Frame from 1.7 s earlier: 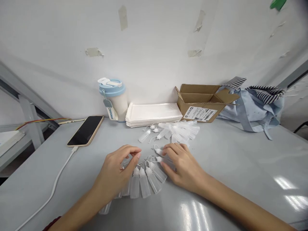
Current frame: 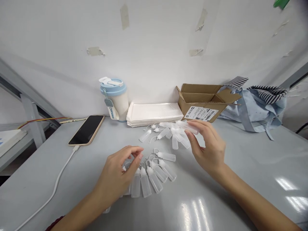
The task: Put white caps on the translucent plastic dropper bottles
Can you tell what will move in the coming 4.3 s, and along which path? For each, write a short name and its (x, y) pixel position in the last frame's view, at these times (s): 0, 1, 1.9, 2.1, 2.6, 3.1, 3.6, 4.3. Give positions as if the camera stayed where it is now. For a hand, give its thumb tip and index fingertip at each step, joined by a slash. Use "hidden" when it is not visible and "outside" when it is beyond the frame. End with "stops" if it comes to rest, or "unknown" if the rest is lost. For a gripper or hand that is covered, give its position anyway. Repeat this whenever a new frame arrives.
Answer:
translucent dropper bottle with white cap: (189, 128) (167, 153) (166, 156) (165, 157) (164, 159) (165, 157) (164, 160) (170, 161)
left hand: (140, 154)/(144, 153) (146, 160)/(150, 164) (146, 163)/(151, 168) (147, 163)/(151, 170) (146, 166)/(152, 172) (148, 163)/(150, 166) (147, 166)/(150, 174) (143, 159)/(146, 157)
right hand: (189, 132)/(186, 126) (170, 150)/(168, 153) (168, 154)/(166, 155) (167, 156)/(164, 157) (165, 158)/(163, 160) (167, 156)/(165, 159) (165, 159)/(161, 161) (166, 163)/(177, 166)

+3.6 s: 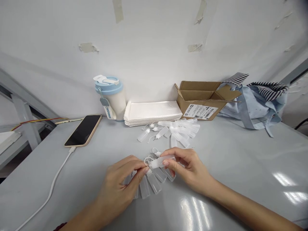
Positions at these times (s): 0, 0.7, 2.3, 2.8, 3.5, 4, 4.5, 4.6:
translucent dropper bottle with white cap: (162, 162) (168, 162) (169, 163) (169, 163) (170, 165) (169, 157) (161, 160) (161, 161)
left hand: (145, 168)/(148, 175) (141, 160)/(144, 158) (140, 162)/(145, 160) (136, 162)/(142, 160) (136, 160)/(141, 159) (136, 160)/(142, 159) (143, 161)/(147, 161) (143, 162)/(147, 164)
right hand: (163, 160)/(160, 161) (165, 163)/(176, 166) unknown

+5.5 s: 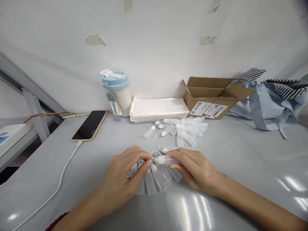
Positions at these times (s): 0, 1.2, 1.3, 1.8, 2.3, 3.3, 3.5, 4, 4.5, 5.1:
translucent dropper bottle with white cap: hidden hidden hidden hidden hidden (189, 132) (181, 138) (175, 151) (174, 152) (172, 157)
left hand: (148, 160)/(151, 167) (148, 161)/(152, 165) (148, 161)/(151, 165) (147, 159)/(150, 161) (146, 157)/(149, 161) (146, 159)/(149, 161) (147, 159)/(150, 161) (147, 155)/(148, 148) (147, 157)/(150, 158) (151, 161)/(156, 164)
right hand: (174, 165)/(167, 156) (174, 165)/(167, 157) (174, 165)/(167, 157) (176, 165)/(168, 157) (170, 162)/(167, 158) (186, 133)/(183, 129) (189, 137)/(181, 136) (188, 148)/(176, 146) (188, 151)/(177, 147) (184, 155)/(173, 152)

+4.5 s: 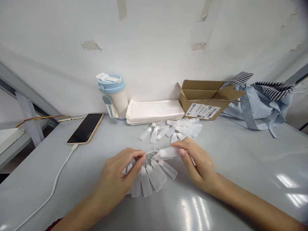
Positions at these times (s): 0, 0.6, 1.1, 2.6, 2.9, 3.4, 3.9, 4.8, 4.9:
translucent dropper bottle with white cap: (169, 153) (166, 158) (165, 161) (163, 162) (163, 162) (164, 159) (163, 162) (164, 156) (164, 156)
left hand: (142, 159)/(145, 160) (146, 163)/(151, 165) (145, 166)/(151, 170) (147, 164)/(149, 176) (146, 165)/(149, 175) (146, 165)/(149, 170) (145, 164)/(150, 167) (141, 159)/(146, 158) (141, 159)/(146, 158)
right hand: (182, 152)/(171, 148) (178, 156)/(168, 153) (175, 159)/(165, 157) (174, 165)/(163, 158) (173, 165)/(162, 158) (172, 162)/(163, 156) (168, 167)/(162, 158) (167, 160)/(165, 158) (167, 160)/(166, 158)

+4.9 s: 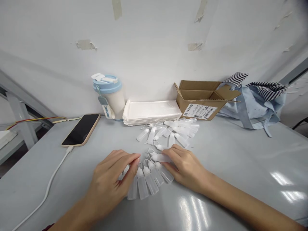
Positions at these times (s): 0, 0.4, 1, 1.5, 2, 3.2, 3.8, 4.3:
translucent dropper bottle with white cap: hidden hidden (181, 139) (180, 139) (179, 138) (169, 147) (168, 149) (167, 154)
left hand: (137, 161)/(143, 159) (137, 162)/(143, 160) (137, 161)/(143, 159) (137, 163)/(143, 161) (138, 162)/(144, 161) (138, 163)/(143, 161) (144, 170)/(148, 162) (142, 166)/(144, 168)
right hand: (165, 161)/(163, 159) (166, 159)/(168, 158) (165, 158)/(166, 158) (174, 142)/(171, 143) (172, 145)/(172, 145) (178, 146)/(171, 144) (175, 144)/(171, 149) (169, 150)/(168, 154)

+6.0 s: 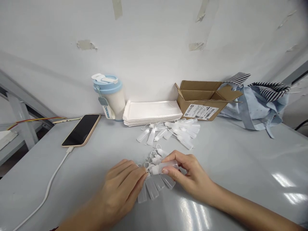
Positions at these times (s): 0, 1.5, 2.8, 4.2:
translucent dropper bottle with white cap: (165, 167) (164, 170) (156, 179) (156, 179)
translucent dropper bottle with white cap: (185, 142) (185, 142) (184, 142) (168, 160)
left hand: (142, 174)/(147, 178) (144, 176)/(149, 183) (138, 161)/(145, 157) (144, 171)/(151, 165)
right hand: (163, 169)/(162, 169) (164, 166)/(163, 171) (181, 141)/(180, 140) (176, 151)/(171, 162)

